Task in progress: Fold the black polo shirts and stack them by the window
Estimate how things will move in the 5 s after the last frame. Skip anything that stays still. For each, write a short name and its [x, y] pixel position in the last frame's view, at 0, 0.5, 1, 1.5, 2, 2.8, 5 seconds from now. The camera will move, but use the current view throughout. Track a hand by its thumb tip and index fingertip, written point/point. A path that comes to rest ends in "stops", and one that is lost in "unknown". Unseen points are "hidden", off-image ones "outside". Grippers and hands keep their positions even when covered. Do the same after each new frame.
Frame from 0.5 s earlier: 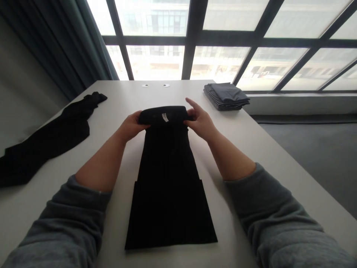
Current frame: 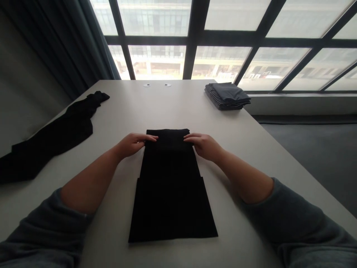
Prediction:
black polo shirt: [171, 186] [172, 185] [169, 178] [171, 176] [177, 192] [174, 186] [201, 117]
left hand: [148, 141]/[158, 139] [168, 144]/[167, 131] [142, 231]/[152, 213] [134, 227]/[149, 224] [143, 182]/[145, 175] [169, 168]/[170, 154] [152, 159]/[152, 161]
right hand: [193, 142]/[181, 139] [174, 145]/[177, 132] [200, 238]/[184, 213] [210, 223]/[196, 214] [210, 175]/[206, 174] [177, 169]/[177, 154] [202, 94]/[196, 90]

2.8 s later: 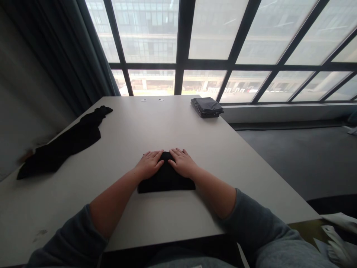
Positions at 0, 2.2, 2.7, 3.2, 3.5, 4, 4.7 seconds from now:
black polo shirt: [166, 174] [181, 121] [208, 85] [211, 104] stops
black polo shirt: [68, 143] [68, 143] [68, 143] [68, 143] [68, 143] [71, 140] [125, 154]
left hand: [162, 161]/[163, 151] [150, 154]/[149, 157] [149, 155]/[150, 157] [150, 155]/[150, 157] [123, 149]/[124, 148] [45, 166]/[45, 161] [147, 175]/[154, 162]
right hand: [168, 160]/[169, 151] [182, 106]/[178, 104] [212, 89]/[218, 87] [211, 113]/[218, 109] [200, 130]/[198, 127] [197, 141]/[194, 139] [158, 179]/[153, 161]

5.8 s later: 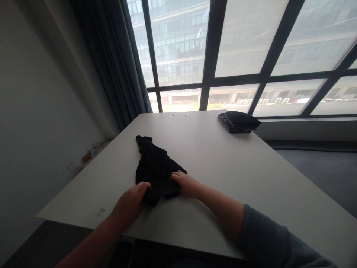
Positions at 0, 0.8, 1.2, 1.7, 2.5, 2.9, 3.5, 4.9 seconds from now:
black polo shirt: [157, 170] [149, 149] [161, 149] [175, 188] [179, 187] [179, 186] [184, 184] [187, 184]
left hand: [141, 199]/[151, 192] [136, 143]/[132, 136] [115, 125]/[123, 123] [152, 180]/[160, 177] [177, 161]/[177, 160] [171, 158]/[172, 157] [175, 160]/[175, 159] [182, 179]/[185, 175]
right hand: [179, 190]/[169, 184] [170, 117]/[169, 118] [176, 116]/[175, 110] [195, 173]/[197, 177] [203, 173]/[201, 170] [201, 163]/[200, 162] [204, 159]/[202, 166] [209, 159]/[212, 155]

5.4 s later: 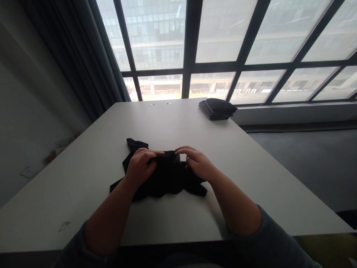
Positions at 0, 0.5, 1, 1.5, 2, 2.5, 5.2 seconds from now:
black polo shirt: [165, 176] [164, 177] [165, 174] [165, 171] [165, 176] [165, 174] [168, 169]
left hand: [156, 158]/[157, 161] [157, 164]/[160, 160] [158, 158]/[165, 157] [156, 151]/[156, 151] [161, 158]/[158, 142] [160, 157]/[159, 153] unknown
right hand: [188, 160]/[176, 156] [184, 164]/[178, 161] [187, 159]/[182, 158] [185, 155]/[181, 153] [181, 158]/[183, 142] [183, 159]/[184, 149] [187, 109]/[190, 103]

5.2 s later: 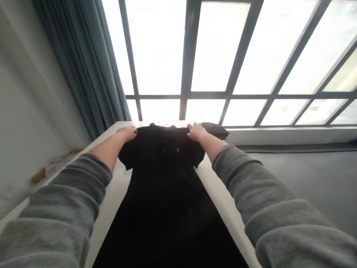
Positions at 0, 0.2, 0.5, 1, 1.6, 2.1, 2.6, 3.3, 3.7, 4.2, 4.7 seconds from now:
black polo shirt: [166, 194] [169, 202] [169, 200] [167, 193] [166, 189] stops
right hand: [186, 134]/[188, 129] [181, 154]/[184, 150] [188, 150]/[189, 147] [183, 148]/[187, 143] [168, 147]/[170, 141] [167, 147]/[167, 143] unknown

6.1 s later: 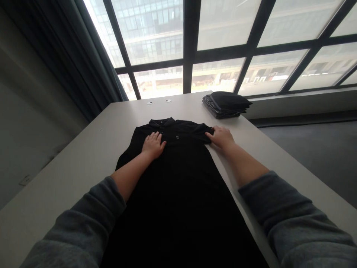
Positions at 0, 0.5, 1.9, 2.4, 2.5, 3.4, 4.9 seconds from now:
left hand: [165, 141]/[161, 134] [202, 147]/[194, 139] [194, 178]/[199, 170] [194, 130]/[190, 124] [194, 129]/[189, 123] [121, 208]/[128, 189] [148, 144]/[145, 138]

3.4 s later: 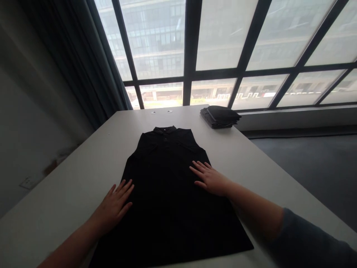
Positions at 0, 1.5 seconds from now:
left hand: [130, 202]/[135, 186] [153, 148]/[150, 143]
right hand: [194, 183]/[189, 168] [189, 149]/[193, 141]

